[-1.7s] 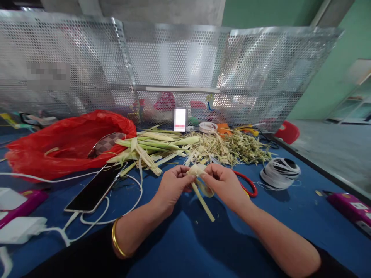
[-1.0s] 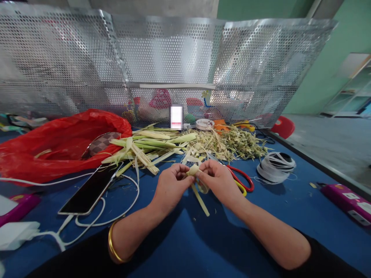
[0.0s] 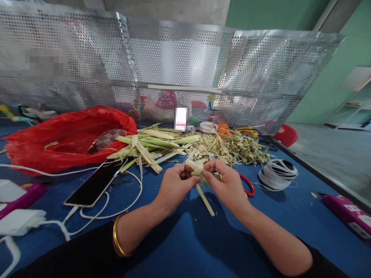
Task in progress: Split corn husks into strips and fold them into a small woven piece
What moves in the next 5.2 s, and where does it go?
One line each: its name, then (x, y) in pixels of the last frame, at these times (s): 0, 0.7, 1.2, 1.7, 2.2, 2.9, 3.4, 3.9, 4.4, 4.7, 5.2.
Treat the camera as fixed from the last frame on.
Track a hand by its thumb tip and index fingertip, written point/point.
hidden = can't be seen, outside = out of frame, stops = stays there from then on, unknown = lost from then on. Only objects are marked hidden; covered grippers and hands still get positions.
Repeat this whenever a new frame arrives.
woven corn husk strips: (198, 171) (201, 177) (213, 205) (210, 191) (199, 177) (197, 175) (188, 164) (187, 166) (186, 166) (188, 164) (188, 167)
left hand: (201, 177)/(197, 173) (202, 185)/(204, 186) (215, 216)/(213, 222) (215, 197)/(215, 204) (207, 181)/(204, 186) (202, 179)/(203, 183) (196, 169)/(199, 167) (197, 167)/(195, 170) (192, 166)/(192, 167) (194, 166)/(192, 168) (198, 166)/(191, 172)
right hand: (204, 171)/(205, 171) (205, 168)/(204, 169) (209, 161)/(208, 169) (210, 158)/(208, 165) (204, 167)/(202, 172) (211, 160)/(208, 157) (200, 184)/(191, 179) (190, 203)/(187, 205) (185, 212)/(176, 207) (203, 169)/(203, 168) (201, 175)/(204, 186)

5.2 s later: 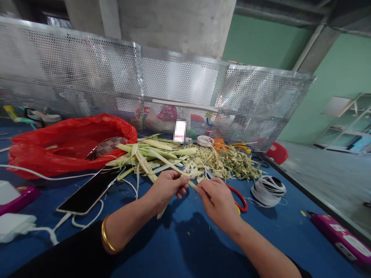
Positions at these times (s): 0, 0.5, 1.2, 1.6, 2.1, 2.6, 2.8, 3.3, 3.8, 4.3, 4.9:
woven corn husk strips: (185, 178) (189, 184) (201, 211) (202, 214) (188, 175) (193, 179) (192, 179) (189, 179) (190, 182) (188, 178) (190, 184)
left hand: (195, 177)/(188, 183) (196, 177)/(192, 189) (211, 208)/(210, 222) (213, 211)/(211, 223) (191, 174)/(194, 174) (197, 183)/(196, 175) (194, 180)/(191, 175) (195, 178)/(192, 178) (197, 180)/(194, 183) (193, 172)/(192, 179) (196, 179)/(196, 185)
right hand: (197, 187)/(199, 198) (199, 184)/(196, 185) (193, 189)/(200, 195) (196, 184)/(199, 191) (197, 182)/(197, 188) (193, 191)/(192, 198) (193, 196)/(193, 204) (196, 192)/(193, 193) (198, 188)/(198, 197) (199, 189)/(200, 200) (201, 182)/(198, 177)

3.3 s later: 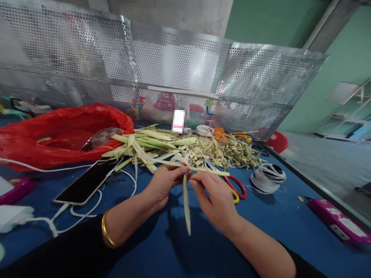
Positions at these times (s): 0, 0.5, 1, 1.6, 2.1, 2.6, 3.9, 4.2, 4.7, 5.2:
woven corn husk strips: (187, 168) (188, 172) (186, 167) (188, 173) (189, 177) (195, 191) (190, 175) (190, 175) (189, 176) (188, 170)
left hand: (193, 168)/(190, 168) (195, 169)/(193, 172) (191, 161)/(191, 168) (194, 168)/(194, 174) (195, 176)/(194, 181) (202, 193)/(199, 203) (194, 172)/(192, 174) (197, 175)/(193, 175) (194, 173)/(190, 173) (192, 173)/(194, 170)
right hand: (194, 181)/(192, 182) (196, 177)/(197, 186) (198, 178)/(199, 188) (200, 171)/(196, 166) (199, 174)/(200, 182) (191, 181)/(194, 185) (195, 184)/(204, 193) (195, 184)/(202, 193) (194, 186)/(195, 193) (189, 189)/(182, 181)

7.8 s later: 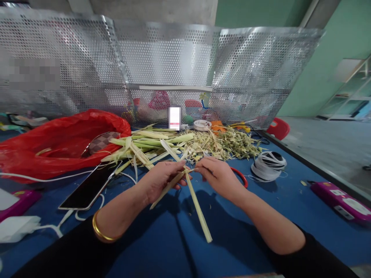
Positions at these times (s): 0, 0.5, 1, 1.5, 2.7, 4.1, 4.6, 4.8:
woven corn husk strips: (185, 171) (187, 175) (194, 189) (195, 182) (182, 164) (195, 181) (189, 176) (187, 178)
left hand: (189, 163)/(190, 173) (193, 175)/(191, 176) (200, 188)/(199, 193) (197, 179)/(197, 184) (186, 163)/(183, 160) (198, 180)/(199, 182) (195, 171)/(192, 180) (194, 174)/(192, 179)
right hand: (195, 169)/(195, 175) (198, 168)/(199, 175) (189, 178)/(189, 180) (198, 166)/(195, 167) (189, 175)/(190, 191) (199, 161)/(200, 170) (196, 171)/(196, 177) (194, 174)/(196, 176)

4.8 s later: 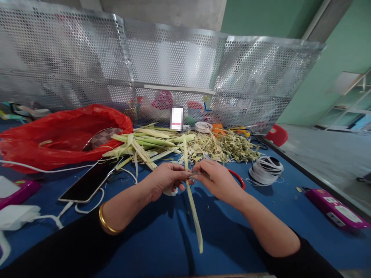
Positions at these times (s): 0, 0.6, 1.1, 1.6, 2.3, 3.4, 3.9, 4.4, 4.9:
woven corn husk strips: (188, 177) (188, 178) (195, 194) (180, 173) (188, 173) (188, 169) (181, 170) (193, 173) (189, 169)
left hand: (195, 173)/(193, 179) (196, 175)/(192, 182) (206, 190)/(201, 202) (188, 162)/(188, 167) (191, 168)/(195, 171) (196, 169)/(192, 170) (187, 165)/(184, 167) (200, 176)/(200, 178) (196, 175)/(195, 176)
right hand: (195, 174)/(196, 176) (199, 174)/(201, 180) (193, 177)/(195, 181) (186, 194)/(185, 195) (199, 175)/(199, 179) (197, 169)/(200, 174) (193, 181)/(182, 178) (200, 166)/(203, 175) (196, 171)/(198, 177)

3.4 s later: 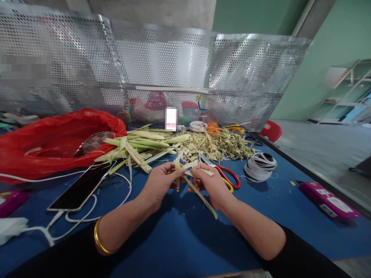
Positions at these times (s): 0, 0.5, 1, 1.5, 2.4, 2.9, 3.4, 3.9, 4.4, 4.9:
woven corn husk strips: (182, 170) (174, 172) (187, 174) (183, 170) (184, 170) (186, 171) (188, 172) (191, 179) (197, 194) (196, 194)
left hand: (189, 170)/(186, 171) (180, 167)/(178, 168) (193, 177)/(194, 179) (190, 176)/(189, 177) (187, 172)/(186, 174) (190, 173)/(183, 174) (191, 175)/(185, 177) (192, 181)/(190, 184) (200, 196)/(200, 203) (203, 202)/(192, 208)
right hand: (191, 170)/(194, 175) (187, 182)/(176, 180) (194, 167)/(197, 176) (190, 172)/(193, 178) (196, 164)/(192, 168) (193, 172)/(201, 187) (191, 175)/(200, 189) (189, 175)/(192, 170) (192, 167)/(199, 177) (196, 159)/(198, 167)

